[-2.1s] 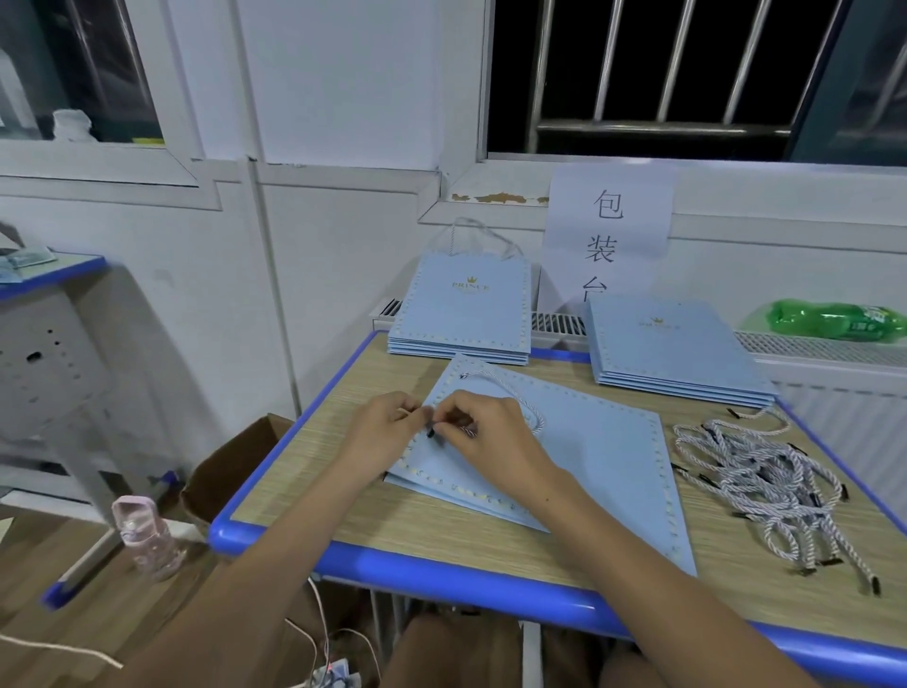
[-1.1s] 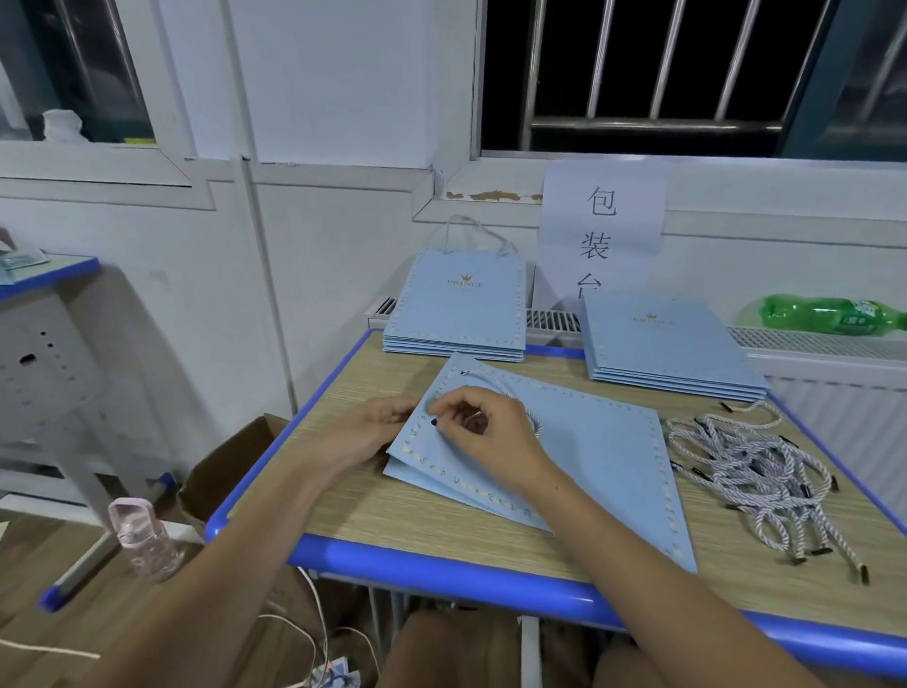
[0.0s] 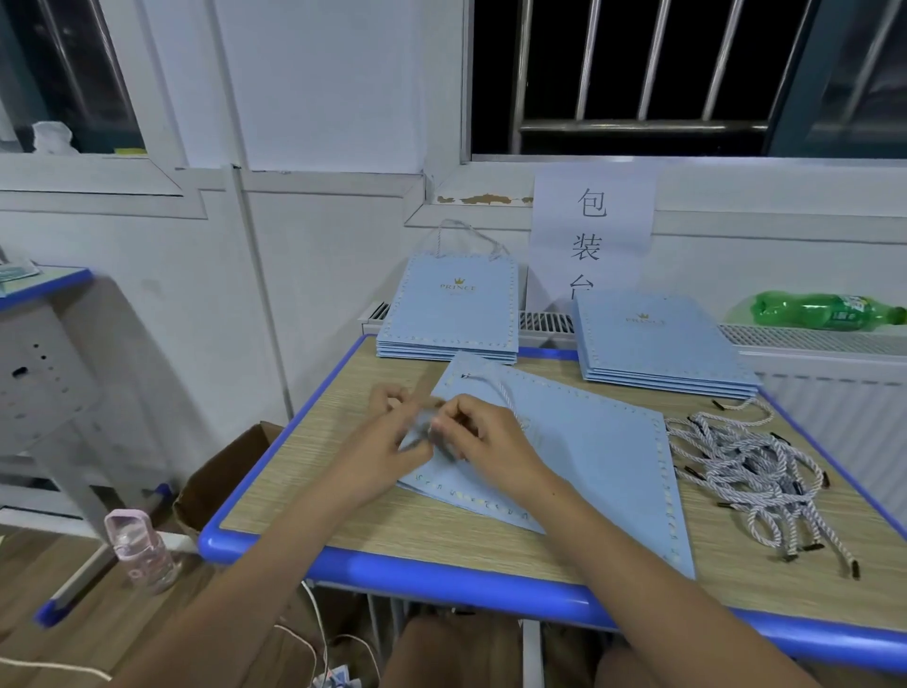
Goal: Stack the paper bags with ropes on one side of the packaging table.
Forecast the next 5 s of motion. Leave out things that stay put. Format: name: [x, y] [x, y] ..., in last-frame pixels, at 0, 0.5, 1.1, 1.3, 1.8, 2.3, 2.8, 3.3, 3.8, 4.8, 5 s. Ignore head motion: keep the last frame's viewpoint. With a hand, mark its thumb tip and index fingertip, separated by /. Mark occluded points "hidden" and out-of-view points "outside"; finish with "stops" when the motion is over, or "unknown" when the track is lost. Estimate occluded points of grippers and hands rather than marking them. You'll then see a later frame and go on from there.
light blue paper bag: [560, 454] [556, 460] [550, 459] [550, 458] [619, 411] [527, 412] [532, 545] [521, 526] [525, 518] [553, 509] [551, 497]
white rope handle: [503, 393] [409, 408] [357, 404] [357, 404] [383, 316] [410, 228] [464, 380] [448, 376] [448, 376] [433, 380] [430, 379]
white rope handle: hidden hidden hidden hidden hidden hidden hidden hidden [700, 458] [581, 404] [584, 442]
left hand: [437, 444]/[450, 410] [397, 331]/[398, 336] [439, 415]/[448, 396] [432, 418]/[449, 397] [407, 414]/[422, 385] [367, 242]/[384, 235] [457, 377]/[466, 369] [483, 422]/[478, 382] [473, 422]/[454, 392] [474, 445]/[436, 411] [480, 445]/[439, 416]
right hand: [431, 416]/[433, 431] [477, 381]/[476, 369] [424, 438]/[430, 400] [417, 449]/[429, 403] [504, 397]/[493, 396] [565, 246]/[567, 274] [549, 457]/[575, 451] [512, 425]/[526, 389] [668, 444]/[682, 450] [484, 377]/[474, 376] [468, 413]/[460, 414]

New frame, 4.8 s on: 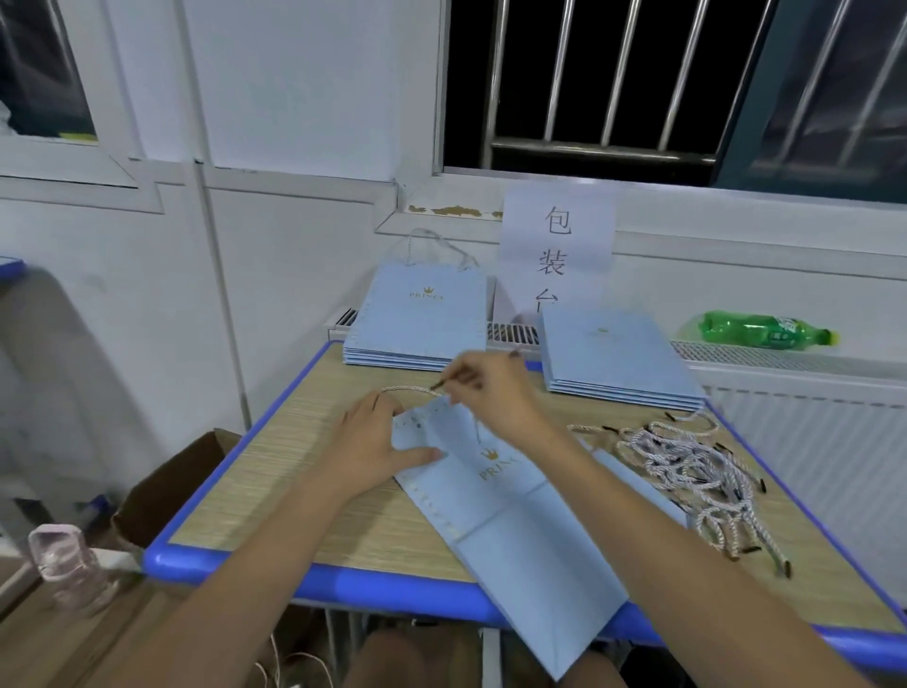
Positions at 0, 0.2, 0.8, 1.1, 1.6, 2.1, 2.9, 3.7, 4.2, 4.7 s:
white rope handle: [546, 414] [548, 451] [550, 450] [550, 449] [550, 448] [541, 442] [535, 433] [408, 414] [413, 417] [420, 402]
left hand: [441, 454]/[404, 420] [447, 454]/[406, 424] [392, 405]/[409, 422] [408, 409]/[422, 422] [408, 423]/[413, 433] [412, 403]/[421, 423] [431, 429]/[418, 441] [376, 394]/[376, 448] [414, 420]/[390, 424] [414, 422]/[435, 422]
right hand: [452, 386]/[442, 385] [435, 422]/[428, 423] [417, 436]/[416, 399] [417, 439]/[424, 410] [415, 443]/[424, 412] [418, 434]/[418, 408] [431, 407]/[434, 404] [464, 400]/[458, 407] [443, 418]/[445, 433] [433, 419]/[435, 421]

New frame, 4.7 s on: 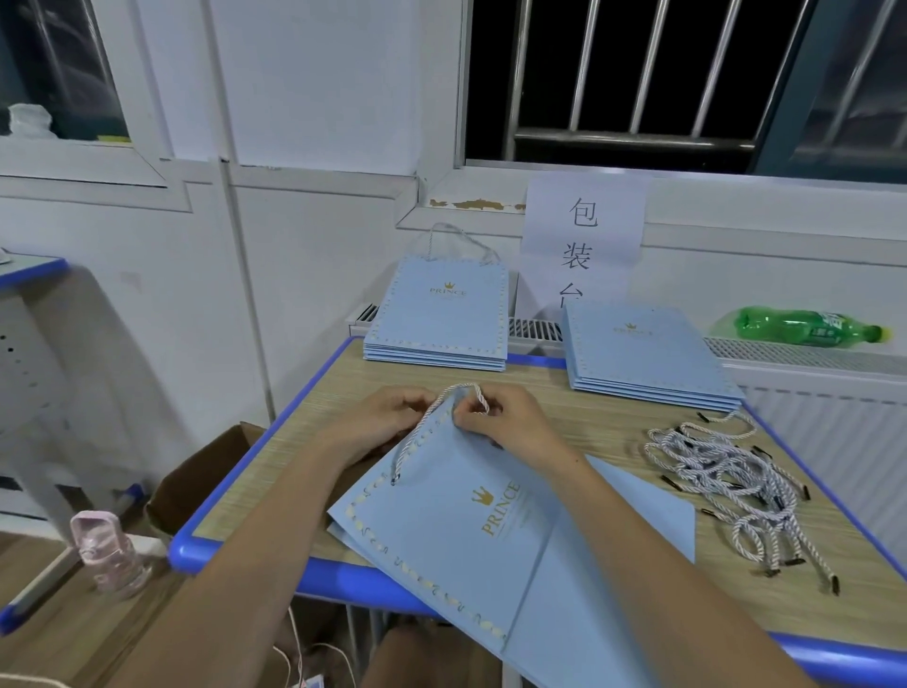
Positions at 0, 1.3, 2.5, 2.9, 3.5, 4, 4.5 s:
light blue paper bag: [536, 533] [538, 526] [529, 513] [534, 514] [531, 492] [521, 409] [510, 500]
white rope handle: hidden hidden hidden [391, 394] [381, 391] [430, 382] [477, 373]
white rope handle: [439, 399] [450, 384] [415, 392] [423, 382] [420, 380] hidden hidden
left hand: [434, 419]/[455, 419] [435, 379]/[457, 407] [404, 376]/[404, 360] [449, 427]/[445, 391] [428, 413]/[383, 434] [455, 277]/[463, 288] [464, 400]/[460, 412]
right hand: [453, 416]/[455, 419] [477, 389]/[483, 381] [470, 399]/[478, 391] [460, 407]/[479, 381] [404, 504]/[450, 421] [508, 264]/[519, 266] [542, 452]/[551, 426]

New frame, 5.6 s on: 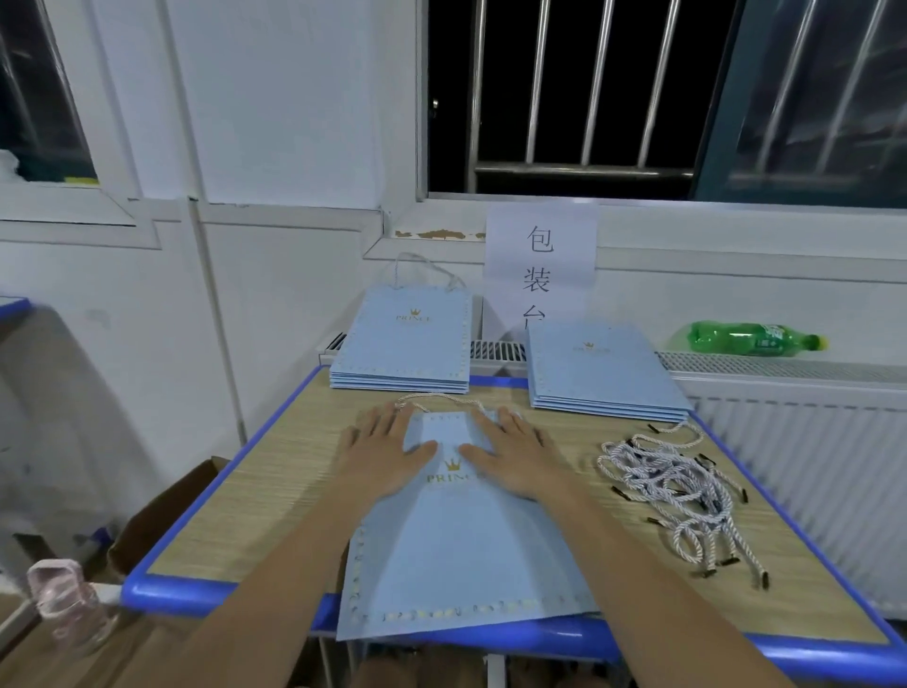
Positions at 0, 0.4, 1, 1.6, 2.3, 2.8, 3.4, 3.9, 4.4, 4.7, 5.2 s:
light blue paper bag: [461, 514] [466, 515] [430, 378] [415, 251] [409, 318] [410, 322] [413, 322] [413, 322] [413, 322] [413, 322] [389, 336]
light blue paper bag: [599, 365] [599, 365] [599, 365] [599, 365] [599, 365] [599, 365] [599, 365] [596, 363] [589, 360] [555, 366] [563, 398]
white rope handle: [437, 397] [437, 396] hidden hidden [427, 241] [427, 244] [427, 244] [427, 244] [427, 244] [427, 244] [416, 280]
left hand: [431, 438]/[405, 395] [405, 498]/[407, 460] [363, 373]/[359, 362] [334, 298]/[342, 267] [376, 365]/[361, 330] [386, 380]/[349, 338] [403, 365]/[363, 311] [597, 391]/[551, 364] [566, 375]/[540, 361] [506, 395]/[453, 355] [435, 402]/[414, 385]
right hand: [463, 441]/[477, 402] [506, 452]/[540, 478] [509, 379]/[502, 375] [476, 292]/[483, 266] [423, 374]/[455, 334] [421, 382]/[463, 335] [452, 360]/[478, 315] [644, 398]/[688, 396] [647, 375]/[670, 385] [634, 385]/[654, 376] [660, 409]/[677, 396]

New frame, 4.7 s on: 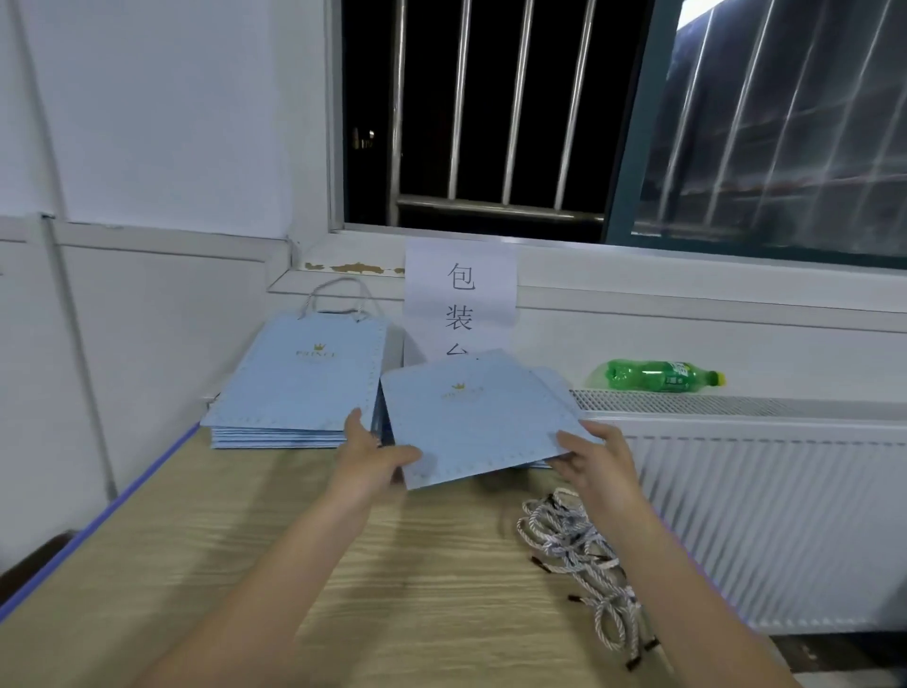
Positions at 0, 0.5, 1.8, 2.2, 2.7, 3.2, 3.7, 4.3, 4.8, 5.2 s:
light blue paper bag: [306, 372] [284, 386] [303, 380] stops
light blue paper bag: [475, 414] [482, 451] [363, 580] [357, 573] [406, 570] [393, 564] [381, 569] [399, 570] stops
white rope handle: [340, 279] [327, 317] hidden hidden hidden hidden hidden hidden hidden hidden
white rope handle: hidden hidden hidden [533, 516] [535, 428] [436, 419] [395, 526] [357, 579] [360, 587] [360, 589]
left hand: [418, 453]/[360, 406] [334, 467]/[312, 444] [256, 527]/[198, 571] [240, 539]/[230, 517] [299, 508]/[308, 504] [286, 519]/[299, 490] [288, 518]/[303, 491] [288, 522]/[294, 512] stops
right hand: [553, 437]/[573, 426] [579, 466]/[595, 451] [478, 500]/[479, 514] [520, 507]/[525, 506] [536, 408]/[535, 413] [414, 354]/[411, 340] [395, 498]/[388, 484] [309, 486]/[296, 484] [306, 484]/[292, 485] [301, 495]/[292, 502]

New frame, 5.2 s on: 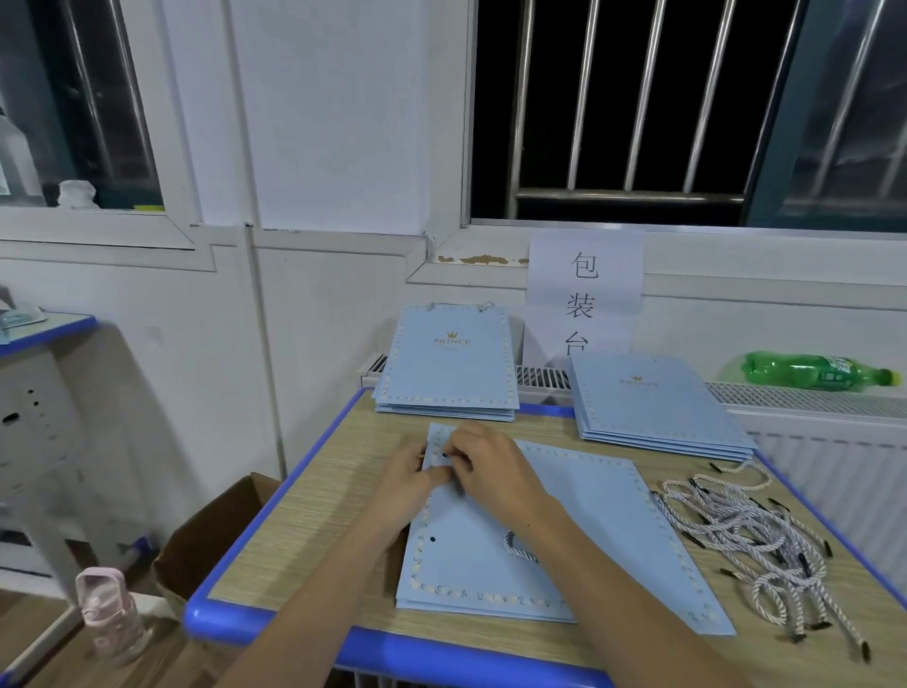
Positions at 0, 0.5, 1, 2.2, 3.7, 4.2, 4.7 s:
light blue paper bag: [547, 525] [554, 529] [558, 535] [550, 529] [538, 509] [538, 508] [533, 515]
white rope handle: [512, 536] [516, 542] [519, 544] [531, 526] [437, 484] [450, 462] [433, 471]
left hand: [461, 474]/[458, 466] [435, 465]/[461, 464] [445, 467]/[459, 469] [433, 476]/[457, 476] [401, 519]/[426, 509] [415, 511]/[429, 505] [430, 519]/[437, 522]
right hand: [460, 452]/[452, 458] [463, 450]/[449, 439] [467, 459]/[458, 458] [470, 435]/[464, 440] [434, 495]/[435, 506] [435, 493]/[439, 502] [411, 502]/[422, 505]

